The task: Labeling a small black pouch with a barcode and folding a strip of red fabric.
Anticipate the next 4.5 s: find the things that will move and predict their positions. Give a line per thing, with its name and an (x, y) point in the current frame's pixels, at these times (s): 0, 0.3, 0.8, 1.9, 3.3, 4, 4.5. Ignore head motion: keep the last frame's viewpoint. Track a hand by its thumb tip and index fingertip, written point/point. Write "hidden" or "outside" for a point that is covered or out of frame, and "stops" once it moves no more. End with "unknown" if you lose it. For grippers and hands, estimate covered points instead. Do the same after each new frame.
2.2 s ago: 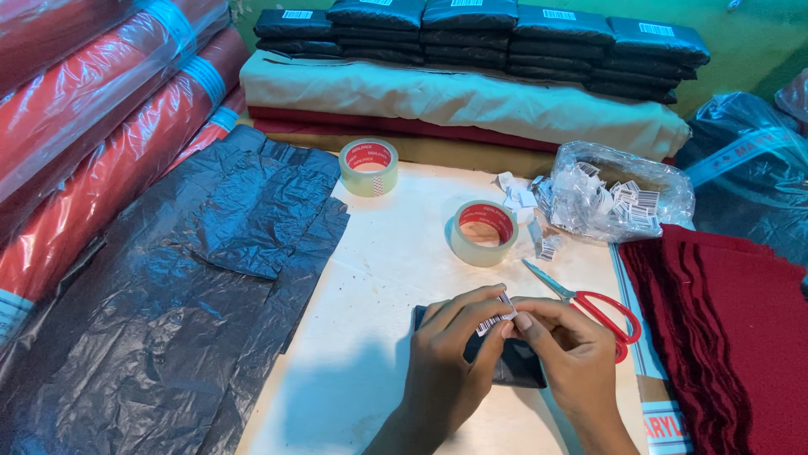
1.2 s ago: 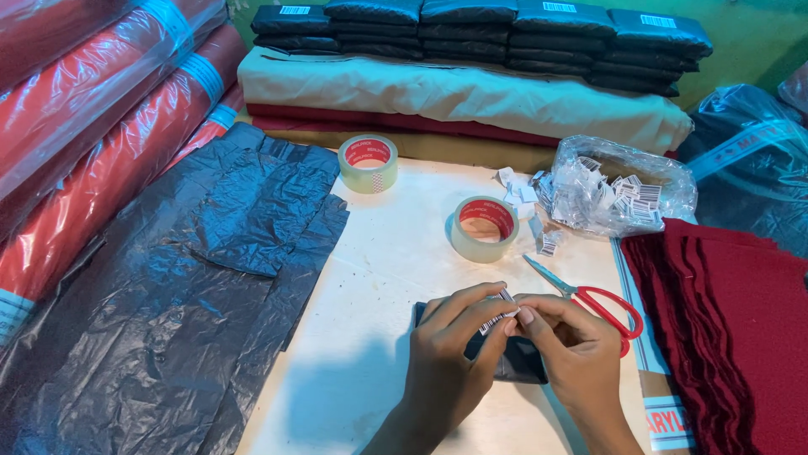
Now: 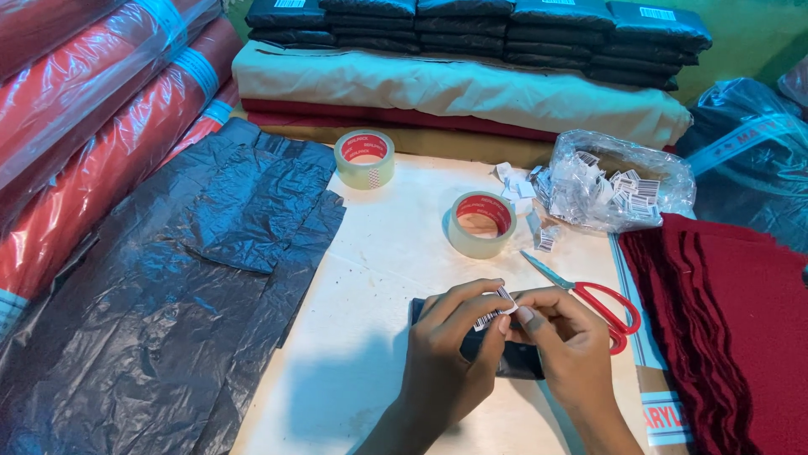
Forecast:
right hand: (523, 310)/(515, 311) (521, 312)/(514, 311) (521, 323)/(519, 323) (523, 323)/(524, 327) (526, 320)/(526, 329) (518, 316)/(515, 314) (521, 321)/(517, 319)

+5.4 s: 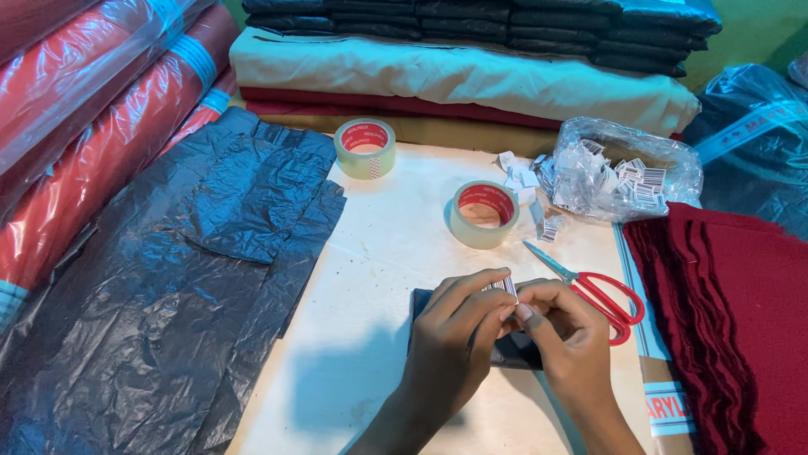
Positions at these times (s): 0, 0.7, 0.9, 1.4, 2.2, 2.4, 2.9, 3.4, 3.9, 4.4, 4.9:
white barcode sticker: (500, 287) (497, 296) (505, 296) (511, 296) (505, 289) (496, 288) (512, 300) (507, 291) (475, 286) (469, 276) (500, 286)
white sticker backing paper: hidden hidden hidden hidden hidden hidden hidden hidden (510, 295) (505, 275) (497, 275)
left hand: (498, 305)/(510, 298) (500, 299)/(505, 296) (506, 303)/(511, 299) (504, 309)/(518, 303) (500, 304)/(511, 298) (501, 304)/(510, 296) (505, 308)/(510, 307) (499, 304)/(504, 301) (455, 277)/(469, 284) (449, 270)/(461, 266) (482, 299)/(488, 295)
right hand: (521, 305)/(514, 307) (524, 310)/(521, 314) (525, 306)/(518, 308) (524, 310)/(520, 311) (518, 306)/(514, 311) (520, 307)/(518, 307) (517, 312)/(520, 318) (519, 310)/(512, 309) (528, 300)/(540, 312) (532, 280)/(528, 261) (516, 307)/(502, 301)

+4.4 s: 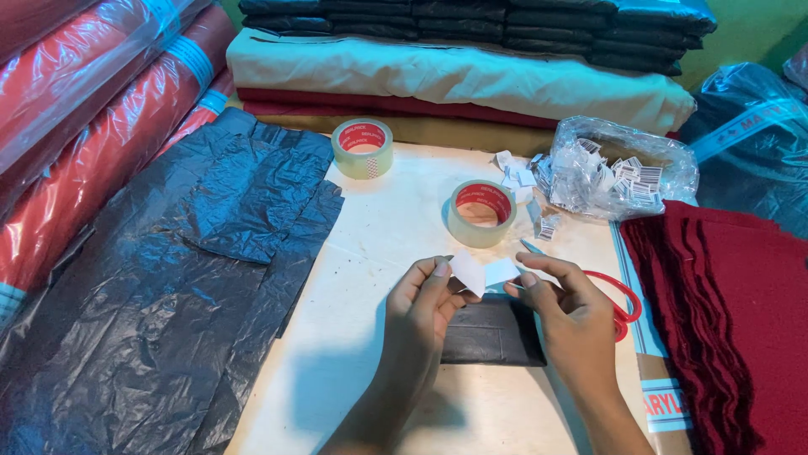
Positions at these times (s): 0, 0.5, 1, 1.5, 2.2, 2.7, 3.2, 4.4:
white barcode sticker: (466, 273) (496, 283) (497, 297) (486, 298) (477, 316) (474, 322) stops
white sticker backing paper: (501, 272) (493, 273) (485, 274) stops
left hand: (446, 267)/(458, 263) (478, 296)/(484, 291) (480, 299)/(477, 283) (467, 294)/(470, 288) (452, 309)/(454, 308) (451, 315)/(452, 314) (449, 314)/(448, 321) (467, 328)/(450, 296)
right hand: (528, 277)/(524, 258) (512, 304)/(499, 298) (511, 300)/(502, 309) (504, 300)/(502, 295) (496, 317)/(496, 306) (495, 320)/(494, 316) (493, 323)/(494, 323) (487, 329)/(493, 323)

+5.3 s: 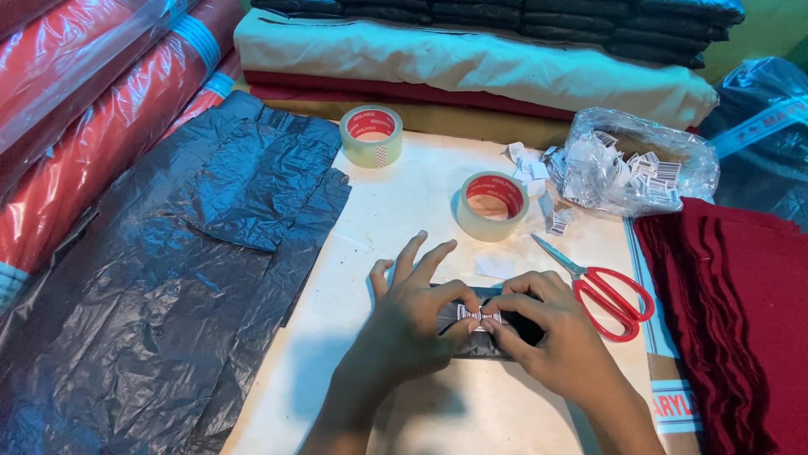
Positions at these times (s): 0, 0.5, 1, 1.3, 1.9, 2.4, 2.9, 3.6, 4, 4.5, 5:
small black plastic pouch: (482, 325) (482, 325) (482, 325) (482, 325) (482, 325) (482, 325) (482, 325) (482, 288) (494, 274) (487, 272) (501, 283)
white barcode sticker: (480, 317) (478, 318) (479, 318) (480, 319) hidden hidden (476, 316) (479, 286) (489, 274) (482, 275) (492, 287)
left hand: (466, 325)/(468, 316) (463, 323)/(467, 315) (445, 312)/(444, 312) (459, 323)/(460, 314) (494, 321)/(493, 267) (493, 327)/(486, 277) (417, 262)/(413, 253) (437, 266)/(431, 245) (440, 256)/(446, 238) (453, 259)/(449, 257) (460, 262)/(459, 274)
right hand: (492, 324)/(485, 310) (494, 326)/(488, 313) (502, 323)/(507, 320) (497, 324)/(495, 305) (494, 302)/(486, 261) (486, 304)/(478, 258) (542, 281)/(551, 284) (555, 270)/(551, 295) (554, 270)/(550, 250) (527, 279)/(526, 251) (533, 267)/(534, 270)

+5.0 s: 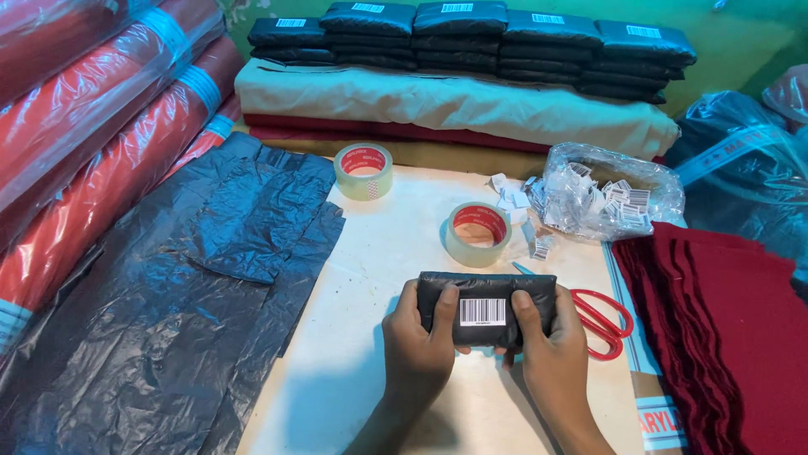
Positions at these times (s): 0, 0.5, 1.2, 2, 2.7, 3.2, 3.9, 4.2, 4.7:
small black plastic pouch: (486, 310) (458, 313) (483, 306) (507, 318) (391, 293) (270, 194) (216, 19) (246, 2) (267, 2)
white barcode sticker: (482, 312) hidden hidden hidden (408, 286) (319, 202) (240, 29) (259, 2) outside
left hand: (451, 290)/(451, 301) (400, 269)/(419, 256) (455, 286)/(458, 281) (443, 286)/(454, 256) (363, 307)/(352, 256) (284, 225)/(291, 172) (231, 53)/(207, 26) (252, 20)/(230, 8) (271, 16)/(262, 23)
right hand: (520, 292)/(522, 296) (488, 346)/(480, 313) (522, 300)/(541, 264) (532, 326)/(532, 296) (463, 340)/(473, 289) (375, 267)/(382, 207) (292, 68)/(280, 24) (299, 32)/(288, 2) (307, 39)/(306, 5)

